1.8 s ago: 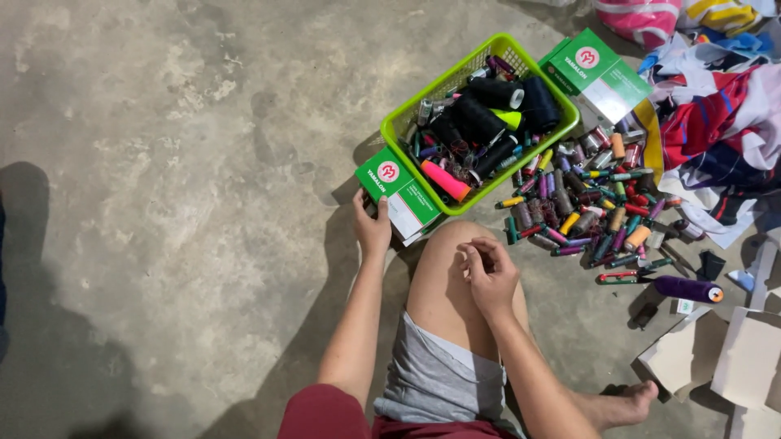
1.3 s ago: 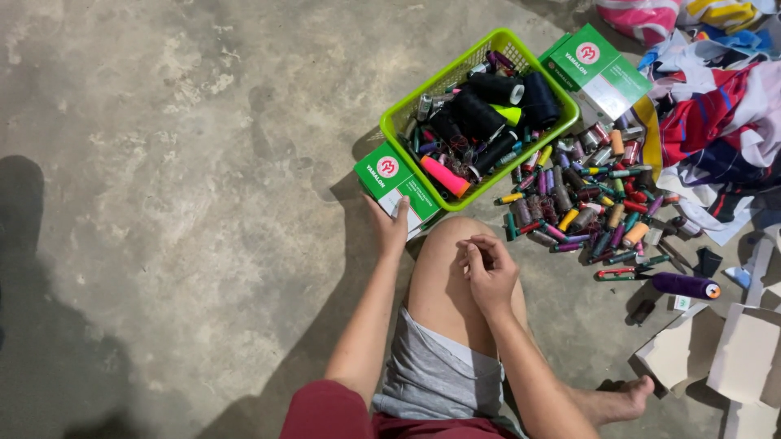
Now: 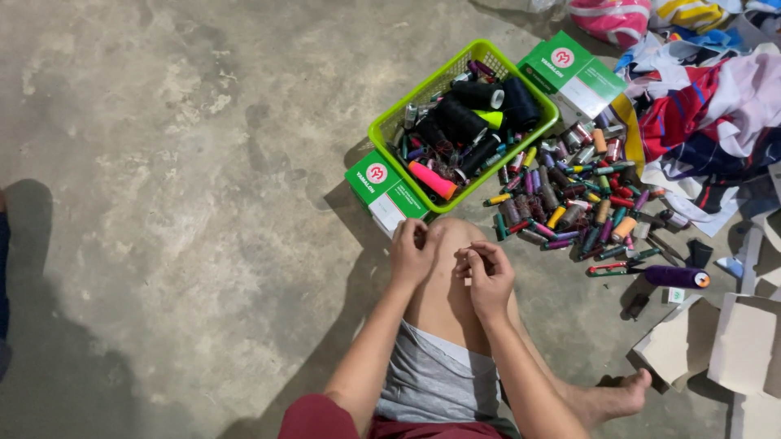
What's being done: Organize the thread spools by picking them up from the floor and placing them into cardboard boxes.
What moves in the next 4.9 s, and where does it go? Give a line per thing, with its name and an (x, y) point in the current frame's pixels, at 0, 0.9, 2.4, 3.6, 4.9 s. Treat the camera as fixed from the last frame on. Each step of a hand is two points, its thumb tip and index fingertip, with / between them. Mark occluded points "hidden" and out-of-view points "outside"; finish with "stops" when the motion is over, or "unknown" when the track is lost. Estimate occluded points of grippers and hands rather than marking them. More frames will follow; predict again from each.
left hand: (442, 229)/(425, 232) (617, 355)/(627, 317) (637, 339)/(641, 309) (610, 323)/(616, 319) (613, 286)/(614, 282)
right hand: (473, 251)/(472, 245) (617, 314)/(601, 286) (659, 326)/(642, 309) (628, 349)/(632, 349) (756, 250)/outside

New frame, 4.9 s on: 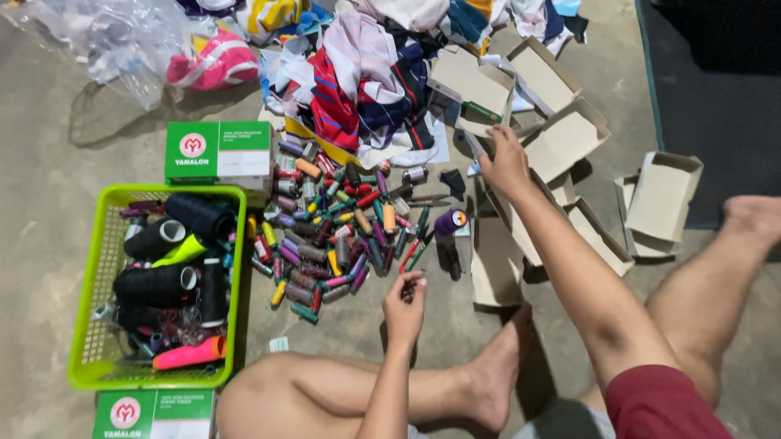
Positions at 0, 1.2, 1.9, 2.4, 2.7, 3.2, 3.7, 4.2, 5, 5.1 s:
green Yamalon box lid: (471, 88) (492, 167) (438, 317) (456, 304) (459, 297) (455, 301) (451, 302) (455, 321) (426, 281) (380, 224)
left hand: (423, 282)/(421, 275) (415, 275)/(419, 274) (404, 320)/(411, 303) (449, 345)/(442, 302) (440, 329)/(448, 307) (438, 324)/(448, 306) (448, 327)/(447, 304) (450, 347)/(454, 324) (336, 284)/(338, 277) (337, 281)/(339, 276)
right hand: (482, 155)/(487, 131) (529, 211)/(529, 203) (476, 354)/(475, 322) (462, 312)/(469, 288) (471, 290)/(472, 282) (466, 293)/(468, 289) (470, 299)/(470, 298) (481, 321)/(477, 303) (499, 291)/(484, 265) (501, 296)/(474, 264)

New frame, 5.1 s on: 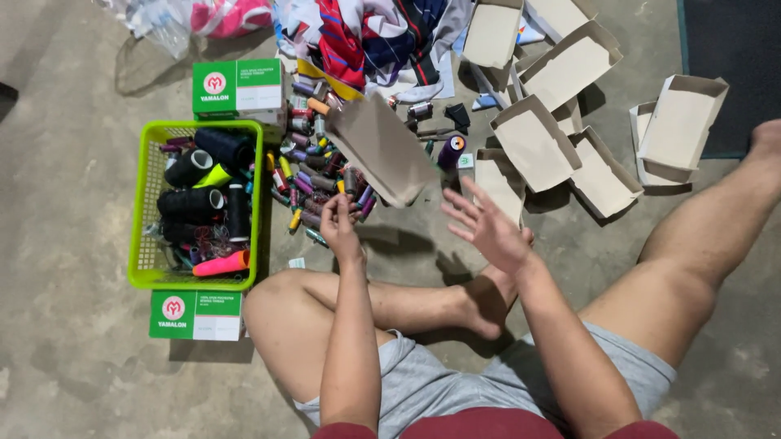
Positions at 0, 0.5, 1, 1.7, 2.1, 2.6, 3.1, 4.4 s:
green Yamalon box lid: (381, 149) (350, 116) stops
white cardboard box tray: (499, 182) (499, 182) (502, 193) (524, 182) (504, 103) (452, 100) stops
open cardboard box tray: (535, 143) (535, 143) (535, 143) (535, 143) (535, 143) (537, 161) (507, 182) (436, 254)
left hand: (341, 197)/(343, 196) (427, 222)/(424, 218) (449, 242)/(449, 238) (446, 234)/(445, 231) (445, 233)/(445, 230) (445, 235)/(443, 230) (436, 223)/(436, 222) (437, 280)/(427, 227)
right hand: (480, 195)/(462, 175) (510, 230)/(521, 212) (519, 223)/(519, 221) (540, 222)/(535, 220) (563, 187)/(582, 174) (562, 194)/(572, 194) (547, 214)/(545, 213) (475, 248)/(478, 234)

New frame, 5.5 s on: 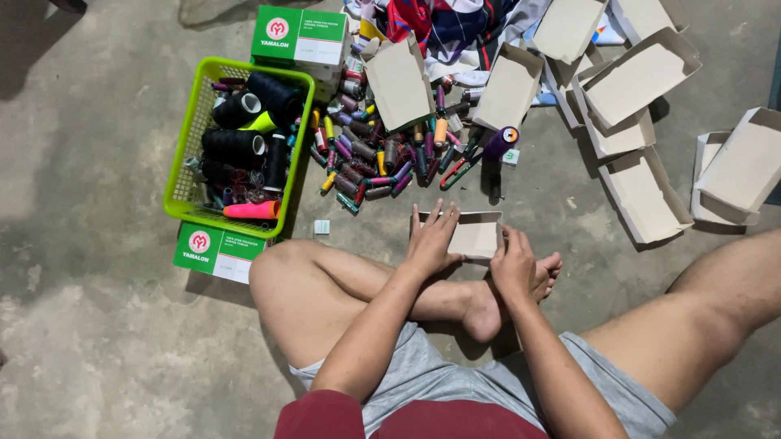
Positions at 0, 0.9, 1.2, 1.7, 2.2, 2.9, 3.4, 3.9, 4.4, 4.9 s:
green Yamalon box lid: (400, 84) (410, 89) (444, 134) (509, 225) (565, 189) stops
open cardboard box tray: (459, 235) (456, 236) (458, 233) (449, 245) (449, 245) (446, 228) (449, 230) (435, 230) stops
grey thread spool: hidden hidden hidden (388, 158) (388, 158) (387, 155) (385, 143) (417, 163) (424, 174) (426, 166)
left hand: (465, 258)/(459, 211) (415, 134)/(413, 129) (370, 158)/(375, 144) (439, 217)/(448, 208) (406, 202)/(409, 201) (391, 172)/(382, 152) (374, 150)/(372, 142) (407, 172)/(402, 145) (421, 176)/(420, 149) (417, 170)/(417, 154)
right hand: (502, 244)/(502, 227) (501, 241)/(508, 232) (495, 237)/(512, 227) (541, 244)/(551, 236) (545, 245)/(605, 234) (482, 242)/(486, 234) (482, 241)/(487, 233) (462, 226)/(468, 208) (424, 181)/(425, 159) (444, 163)/(439, 157)

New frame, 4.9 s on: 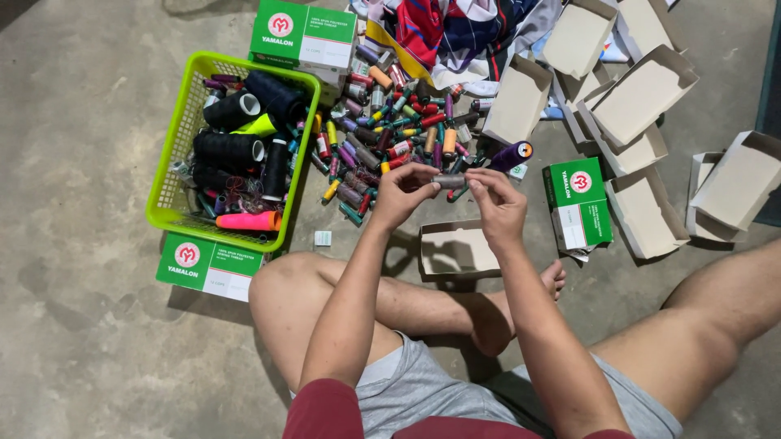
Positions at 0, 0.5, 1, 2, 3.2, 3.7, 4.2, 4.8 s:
left hand: (440, 186)/(440, 168) (430, 176)/(428, 158) (443, 190)/(449, 174) (464, 196)/(460, 190) (463, 193)/(460, 169) (454, 201)/(454, 175) (455, 204)/(458, 175) (446, 194)/(444, 169)
right hand: (472, 181)/(467, 174) (452, 212)/(448, 206) (470, 192)/(477, 163) (457, 194)/(468, 182) (461, 201)/(473, 188) (458, 201)/(469, 189) (463, 199)/(467, 184) (460, 188)/(480, 182)

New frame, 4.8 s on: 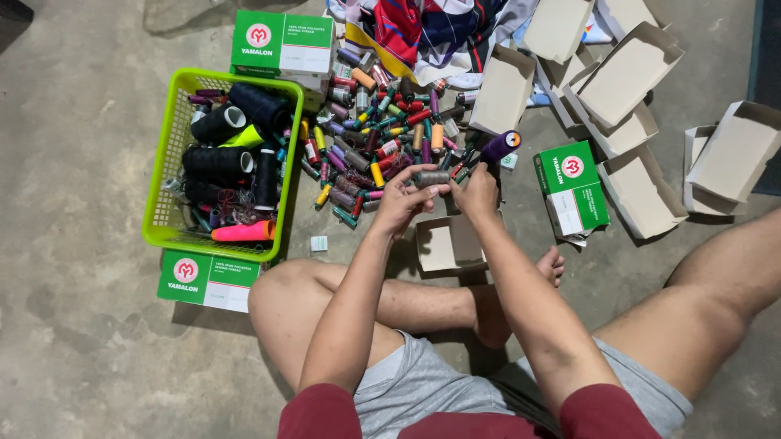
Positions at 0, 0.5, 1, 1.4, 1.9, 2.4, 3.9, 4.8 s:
grey thread spool: (432, 178) (430, 173) (432, 175) (431, 177) (433, 176) (434, 175) (431, 171) (400, 174)
red and green thread snips: (461, 174) (470, 199) (468, 193) (455, 190) (454, 189) (456, 191) (463, 184) (454, 203)
left hand: (436, 190)/(433, 165) (434, 186)/(432, 159) (433, 190)/(432, 161) (434, 193)/(432, 163) (436, 195)/(435, 164) (436, 196)/(435, 164) (435, 194)/(433, 158) (390, 185)/(411, 175)
right hand: (453, 182)/(472, 174) (472, 196)/(469, 197) (473, 190)/(459, 194) (462, 182)/(463, 209) (460, 180)/(464, 207) (454, 176)/(458, 198) (461, 186)/(466, 178) (462, 196)/(471, 179)

